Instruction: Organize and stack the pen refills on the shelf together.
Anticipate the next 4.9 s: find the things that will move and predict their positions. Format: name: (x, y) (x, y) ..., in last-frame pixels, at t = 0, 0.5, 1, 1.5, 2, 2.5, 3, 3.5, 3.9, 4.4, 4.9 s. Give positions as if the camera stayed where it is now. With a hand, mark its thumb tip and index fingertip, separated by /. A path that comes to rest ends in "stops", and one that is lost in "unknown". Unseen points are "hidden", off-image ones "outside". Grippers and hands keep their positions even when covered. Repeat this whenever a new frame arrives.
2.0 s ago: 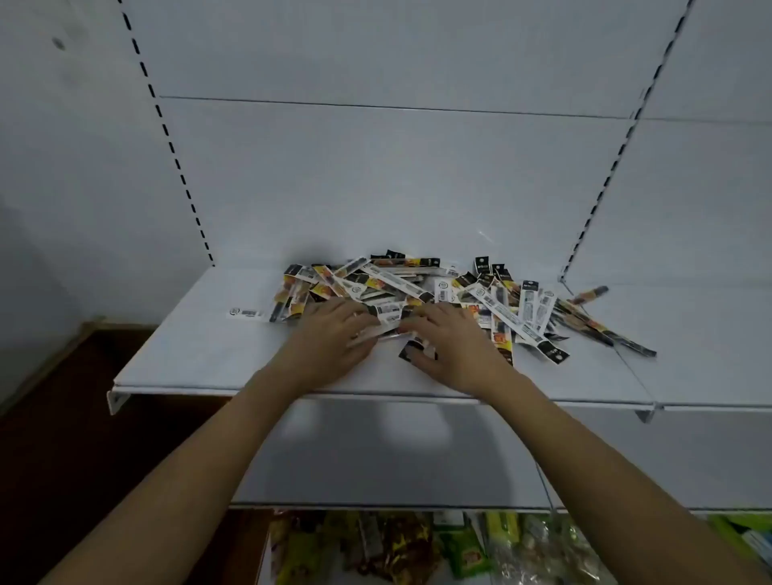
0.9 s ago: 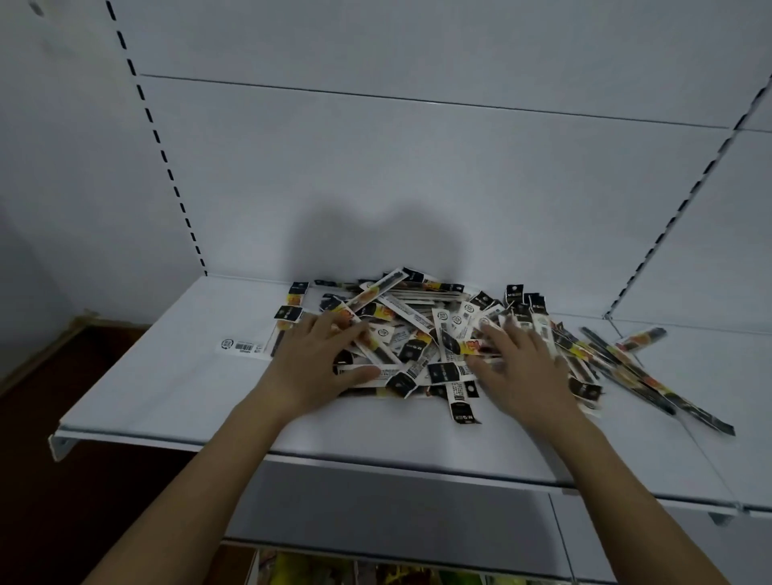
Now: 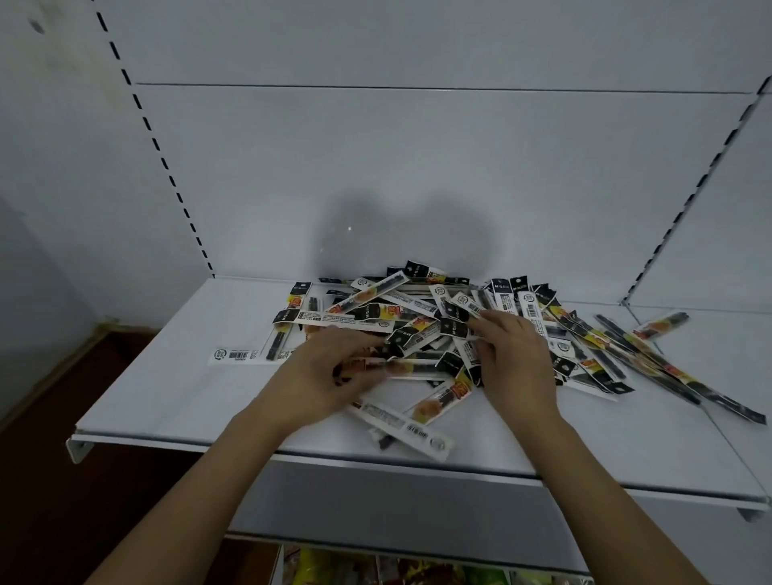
bunch of packaged pen refills: (396, 332) (392, 333) (391, 335) (370, 334) (368, 324) (363, 323) (374, 320) (387, 322) (393, 326) (385, 333) (378, 334)
left hand: (383, 373)/(383, 335) (387, 350)/(381, 318) (380, 370)/(380, 315) (307, 331)/(283, 320) (274, 330)/(258, 332) (263, 343)/(250, 339) (328, 335)/(308, 318) (386, 339)/(379, 319) (388, 355)/(390, 323) (376, 368)/(373, 342) (384, 382)/(380, 340)
right hand: (481, 344)/(472, 324) (408, 407)/(404, 353) (423, 381)/(415, 347) (423, 374)/(408, 356) (403, 359)/(390, 343) (401, 360)/(388, 343) (402, 360)/(387, 340) (409, 345)/(400, 347) (431, 331)/(435, 340) (443, 364)/(428, 343) (450, 299)/(442, 293)

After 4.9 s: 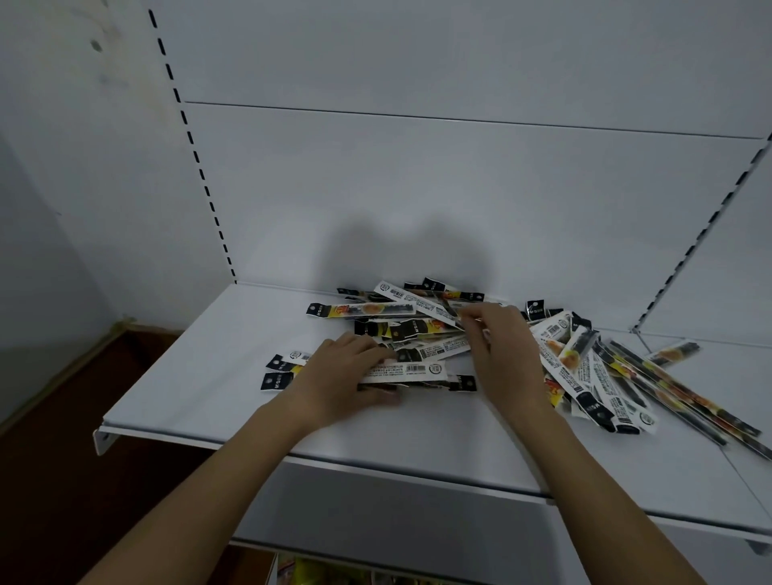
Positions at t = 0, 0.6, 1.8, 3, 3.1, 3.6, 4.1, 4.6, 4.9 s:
bunch of packaged pen refills: (396, 347) (381, 352) (384, 360) (377, 365) (377, 370) (378, 365) (380, 364) (384, 356) (400, 353)
left hand: (401, 395)/(396, 353) (370, 406)/(336, 312) (366, 390)/(368, 333) (376, 394)/(381, 355) (378, 395)/(382, 356) (379, 393)/(386, 346) (379, 394)/(383, 359) (388, 392)/(391, 330) (426, 395)/(426, 361)
right hand: (468, 317)/(459, 311) (396, 367)/(401, 341) (434, 351)/(415, 338) (450, 325)/(440, 302) (451, 323)/(440, 307) (403, 346)/(392, 356) (458, 346)/(450, 332) (412, 333)/(397, 339) (458, 337)/(447, 329)

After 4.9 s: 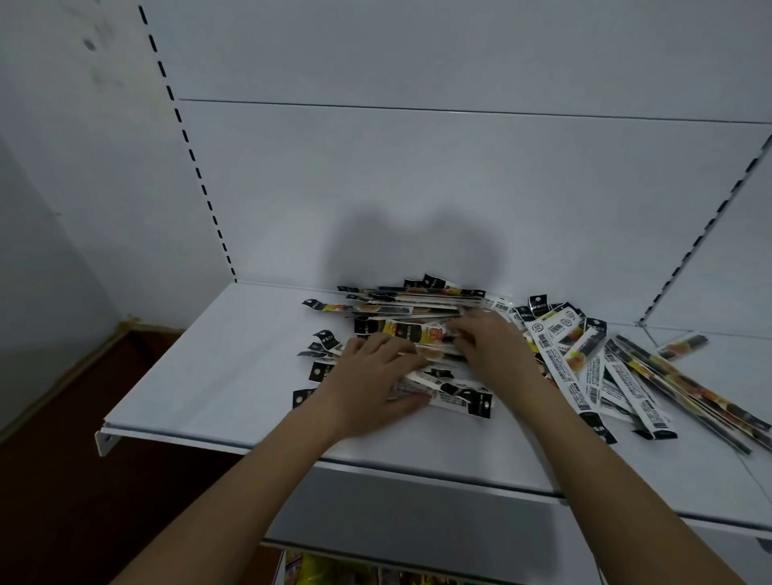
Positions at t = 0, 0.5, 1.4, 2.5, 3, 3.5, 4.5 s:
bunch of packaged pen refills: (401, 350) (408, 340) (400, 338) (395, 339) (397, 331) (393, 338) (387, 319)
left hand: (426, 392)/(426, 357) (427, 378)/(408, 315) (423, 363)/(392, 302) (418, 360)/(386, 308) (426, 356)/(403, 293) (396, 380)/(372, 294) (396, 339)/(388, 300)
right hand: (459, 333)/(448, 325) (450, 313)/(443, 291) (422, 302)/(410, 306) (420, 300)/(422, 304) (420, 299)/(414, 318) (419, 320)/(440, 298) (432, 295)/(421, 293)

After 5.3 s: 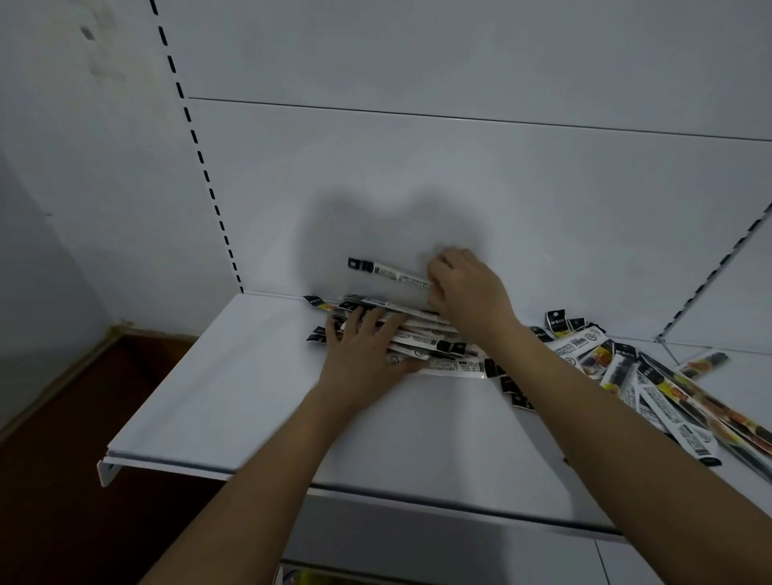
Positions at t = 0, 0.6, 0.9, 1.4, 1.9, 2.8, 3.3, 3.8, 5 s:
bunch of packaged pen refills: (404, 338) (404, 333) (405, 321) (394, 328) (404, 327) stops
bunch of packaged pen refills: (630, 386) (630, 386) (630, 386) (630, 386) (627, 401) (599, 381) (606, 379) (592, 377) (578, 364)
packaged pen refill: (701, 365) (701, 365) (701, 365) (701, 365) (701, 365) (701, 365) (701, 365) (701, 365) (725, 374)
left hand: (423, 359)/(398, 312) (425, 386)/(405, 304) (408, 337)/(399, 290) (417, 351)/(425, 331) (649, 478)/(600, 363) (626, 372)/(557, 322) (617, 421)/(597, 337) (605, 408)/(558, 339) (567, 379)/(568, 338)
right hand: (438, 288)/(439, 283) (441, 344)/(435, 323) (430, 335)/(442, 312) (467, 335)/(465, 313) (669, 371)/(689, 354) (635, 374)/(628, 359) (634, 367)/(629, 374) (626, 397)/(632, 375) (646, 414)/(667, 390)

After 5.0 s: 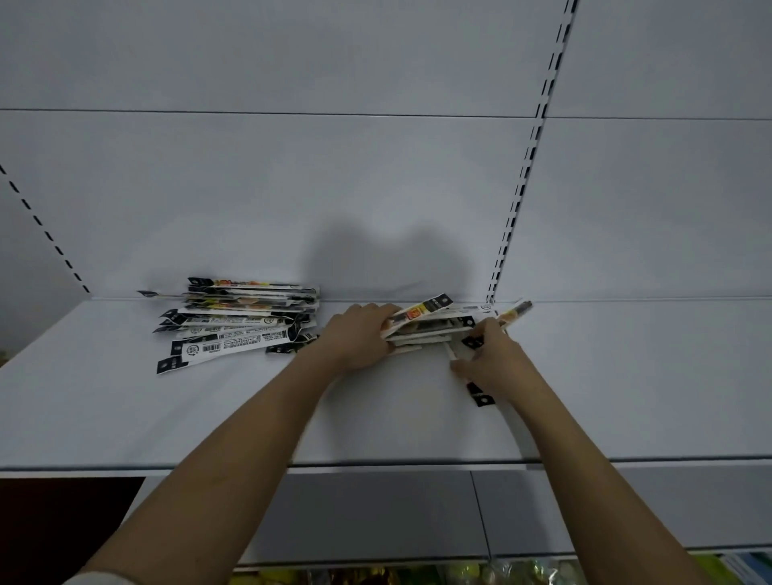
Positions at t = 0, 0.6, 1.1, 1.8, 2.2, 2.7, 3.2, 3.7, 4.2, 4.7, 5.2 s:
bunch of packaged pen refills: (241, 316) (241, 316) (241, 316) (241, 316) (241, 316) (241, 316) (234, 312) (250, 332) (241, 343) (247, 345) (235, 342)
bunch of packaged pen refills: (404, 328) (387, 342) (397, 351) (292, 377) (261, 372) (250, 371) (237, 375) (240, 367) (213, 375) hidden hidden
left hand: (393, 343)/(399, 306) (396, 354)/(389, 315) (406, 368)/(401, 323) (285, 394)/(302, 351) (272, 390)/(278, 321) (270, 384)/(274, 316) (248, 393)/(248, 313) (278, 382)/(289, 313) (227, 390)/(234, 310) (238, 393)/(237, 315) (200, 432)/(192, 350)
right hand: (451, 362)/(470, 340) (503, 343)/(491, 342) (474, 367)/(453, 360) (356, 303)/(351, 300) (420, 319)/(410, 318) (430, 352)/(445, 329) (269, 298)/(265, 278) (319, 315)/(312, 313) (284, 316)/(282, 328) (276, 334)/(294, 315) (177, 437)/(211, 413)

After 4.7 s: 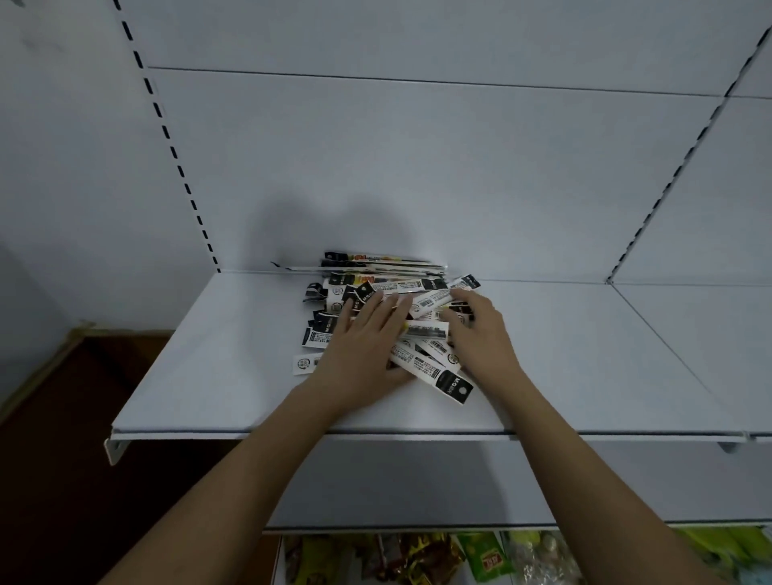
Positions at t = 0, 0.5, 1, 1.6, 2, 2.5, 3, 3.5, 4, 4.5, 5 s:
bunch of packaged pen refills: (388, 320) (400, 316) (400, 314) (384, 309) (380, 305) (379, 306) (381, 303) (381, 304) (382, 301) (385, 303) (387, 305)
white pen refill packet with black tip: (440, 297) (442, 299) (442, 299) (442, 299) (466, 296) (457, 307) stops
small bundle of pen refill packets: hidden hidden (363, 360) (338, 366) (349, 344) (329, 341) (319, 349) (310, 338) (315, 338) (276, 244) (273, 289)
left hand: (424, 365)/(409, 288) (411, 400)/(392, 321) (392, 390)/(404, 376) (326, 371)/(344, 354) (371, 353)/(363, 308) (304, 357)/(317, 319) (335, 356)/(319, 318) (297, 360)/(298, 331) (332, 354)/(320, 311) (274, 268)/(266, 273) (291, 301)/(288, 318)
right hand: (443, 308)/(446, 290) (396, 403)/(413, 383) (438, 354)/(422, 358) (395, 332)/(380, 335) (419, 331)/(402, 320) (421, 340)/(397, 312) (368, 336)/(365, 340) (379, 354)/(405, 305) (375, 320)/(378, 312) (354, 350)/(365, 307) (383, 373)/(370, 314)

